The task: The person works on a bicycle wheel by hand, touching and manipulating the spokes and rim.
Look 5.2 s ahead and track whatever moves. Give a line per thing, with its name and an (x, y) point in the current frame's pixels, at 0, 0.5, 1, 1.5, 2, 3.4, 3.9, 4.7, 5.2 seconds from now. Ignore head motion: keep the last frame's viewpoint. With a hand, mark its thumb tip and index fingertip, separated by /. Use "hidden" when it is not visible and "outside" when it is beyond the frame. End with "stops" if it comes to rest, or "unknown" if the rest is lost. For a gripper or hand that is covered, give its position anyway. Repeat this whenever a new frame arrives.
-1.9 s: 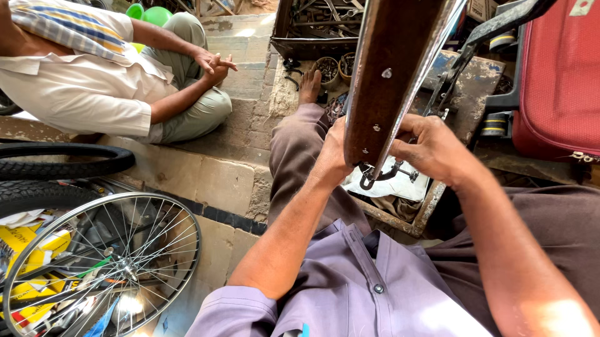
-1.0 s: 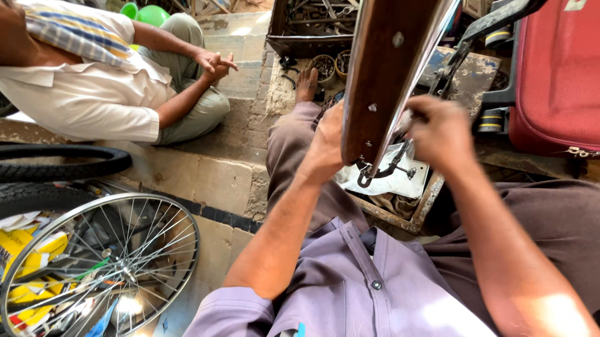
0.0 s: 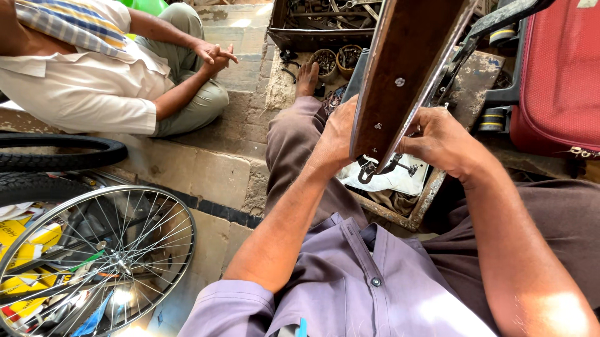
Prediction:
bicycle wheel with rusty rim bed: (405, 67) (401, 68) (381, 73) (379, 78) (382, 72) (401, 70) (408, 75) (380, 77) (379, 80)
left hand: (386, 121)/(381, 105) (384, 122)/(378, 107) (374, 129)/(369, 110) (373, 131)/(371, 114) (378, 134)/(378, 117) (381, 133)/(384, 119) (380, 119)/(382, 112) (375, 131)/(369, 104) (379, 129)/(377, 111)
right hand: (389, 147)/(383, 134) (395, 123)/(392, 107) (391, 125)/(393, 114) (382, 135)/(382, 120) (393, 129)/(394, 119) (391, 132)/(392, 131) (394, 126)/(394, 119) (402, 119)/(401, 107) (381, 139)/(375, 122)

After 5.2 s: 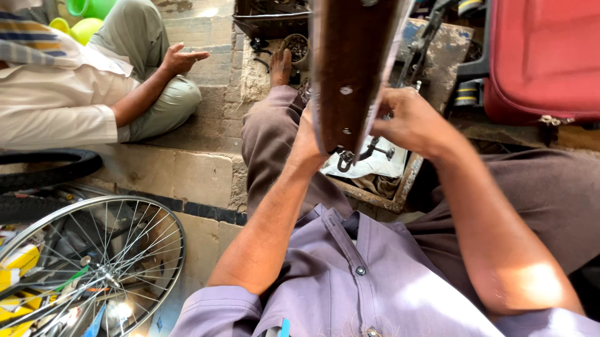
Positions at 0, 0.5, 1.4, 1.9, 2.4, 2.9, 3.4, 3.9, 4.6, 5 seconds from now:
bicycle wheel with rusty rim bed: (354, 64) (359, 20) (368, 10) (415, 21) (428, 40) (426, 49) (425, 53) (381, 55) (378, 63) (372, 67)
left hand: (358, 115)/(355, 96) (351, 105)/(358, 92) (363, 110)/(362, 89) (363, 88)/(376, 83) (386, 86)/(382, 94) (382, 86)/(382, 108) (381, 88)/(380, 92) (354, 103)/(349, 92) (362, 117)/(359, 92) (361, 112)/(360, 94)
right hand: (361, 125)/(354, 108) (376, 109)/(373, 97) (382, 95)/(377, 82) (390, 103)/(386, 96) (398, 103)/(394, 98) (394, 114)/(389, 104) (391, 113)/(386, 102) (373, 129)/(366, 121) (386, 128)/(381, 119) (369, 112)/(363, 106)

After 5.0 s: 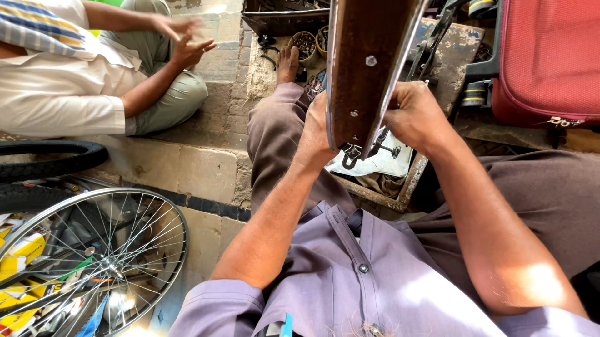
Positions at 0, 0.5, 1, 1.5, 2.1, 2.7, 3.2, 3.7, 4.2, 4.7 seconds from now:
bicycle wheel with rusty rim bed: (369, 64) (369, 66) (369, 71) (365, 63) (417, 56) (423, 50) (383, 49) (363, 49) (347, 44) (356, 16)
small round metal spoke wrench: hidden hidden hidden hidden hidden hidden hidden (389, 91) (370, 113) (366, 108)
left hand: (358, 109)/(357, 91) (359, 110)/(355, 98) (368, 107)/(361, 94) (361, 111)/(355, 103) (375, 99)/(377, 89) (375, 105)/(373, 89) (364, 111)/(359, 95) (363, 109)/(359, 99) (363, 105)/(360, 95) (367, 101)/(357, 99)
right hand: (367, 110)/(360, 103) (375, 121)/(368, 110) (385, 92)/(388, 83) (370, 108)/(367, 99) (380, 117)/(383, 104) (381, 119)/(383, 105) (383, 113)/(384, 104) (393, 96)/(396, 79) (371, 111)/(367, 105) (362, 109)/(362, 109)

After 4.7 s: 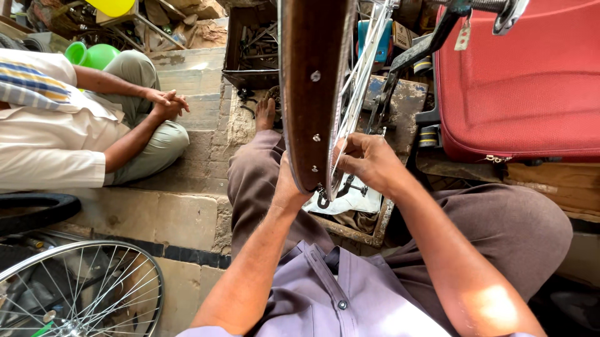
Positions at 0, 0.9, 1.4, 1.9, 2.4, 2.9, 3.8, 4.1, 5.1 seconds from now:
bicycle wheel with rusty rim bed: (324, 84) (323, 90) (319, 90) (319, 91) (319, 95) (320, 96) (331, 99) (344, 106) (347, 110)
small round metal spoke wrench: (338, 155) (338, 154) (346, 140) (338, 157) (338, 160) (350, 139) (350, 149) hidden hidden
left hand: (337, 151)/(329, 149) (336, 156)/(331, 145) (327, 163)/(323, 138) (328, 159)/(329, 142) (332, 161)/(332, 148) (324, 163)/(319, 133) (339, 164)/(337, 153) (336, 158)/(331, 151) (340, 156)/(332, 142)
right hand: (335, 157)/(335, 157) (335, 166)/(334, 158) (355, 143)/(356, 133) (341, 164)/(336, 154) (340, 167)/(332, 158) (355, 139)/(357, 126) (353, 157)/(348, 146) (352, 164)/(350, 155) (355, 173)/(343, 162)

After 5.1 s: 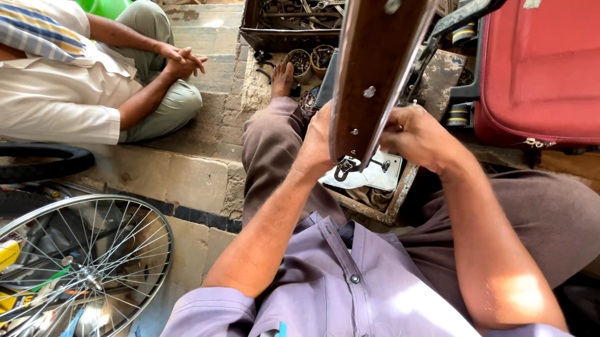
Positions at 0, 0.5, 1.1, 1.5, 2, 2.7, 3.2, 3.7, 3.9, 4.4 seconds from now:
bicycle wheel with rusty rim bed: (377, 73) (355, 72) (365, 74) (405, 65) (419, 66) (407, 97) (398, 100) (427, 42) (412, 48) (334, 50)
left hand: (364, 124)/(356, 108) (357, 136)/(352, 113) (363, 137)/(363, 124) (366, 125)/(364, 120) (379, 110)/(381, 96) (386, 111)/(380, 109) (381, 110)/(377, 111) (370, 115)/(374, 106) (371, 114)/(369, 100) (355, 121)/(360, 113)
right hand: (378, 144)/(366, 132) (377, 125)/(375, 111) (373, 127)/(376, 115) (376, 138)/(377, 137) (396, 120)/(394, 105) (400, 128)/(400, 123) (391, 128)/(392, 121) (411, 127)/(415, 118) (382, 127)/(379, 125) (367, 130)/(369, 120)

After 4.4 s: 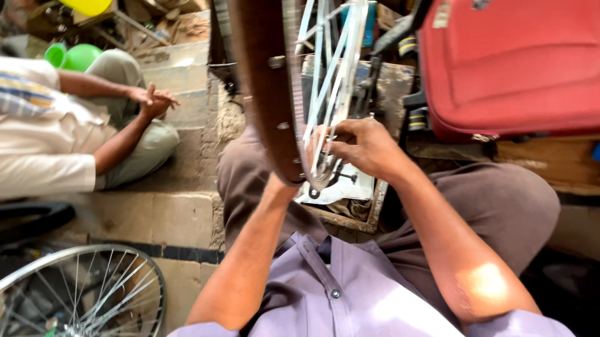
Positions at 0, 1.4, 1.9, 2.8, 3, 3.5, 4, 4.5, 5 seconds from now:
bicycle wheel with rusty rim bed: (291, 80) (283, 75) (277, 78) (278, 81) (280, 79) (287, 86) (286, 100) (291, 99) (279, 95)
small round metal spoke wrench: hidden (323, 161) (330, 143) (329, 153) (325, 155) (329, 150) (339, 140) (331, 156) (328, 149)
left hand: (319, 141)/(324, 133) (322, 133)/(314, 121) (325, 134)/(319, 126) (327, 135)/(324, 133) (324, 133)/(320, 132) (322, 132)/(322, 131) (319, 128)/(313, 114) (332, 133)/(323, 126) (323, 128)/(327, 129)
right hand: (331, 148)/(332, 138) (328, 164)/(326, 136) (335, 144)/(330, 136) (332, 150)/(329, 140) (326, 160)/(327, 150) (332, 153)/(329, 143) (338, 140)/(335, 132) (336, 156)/(327, 142) (335, 148)/(333, 140)

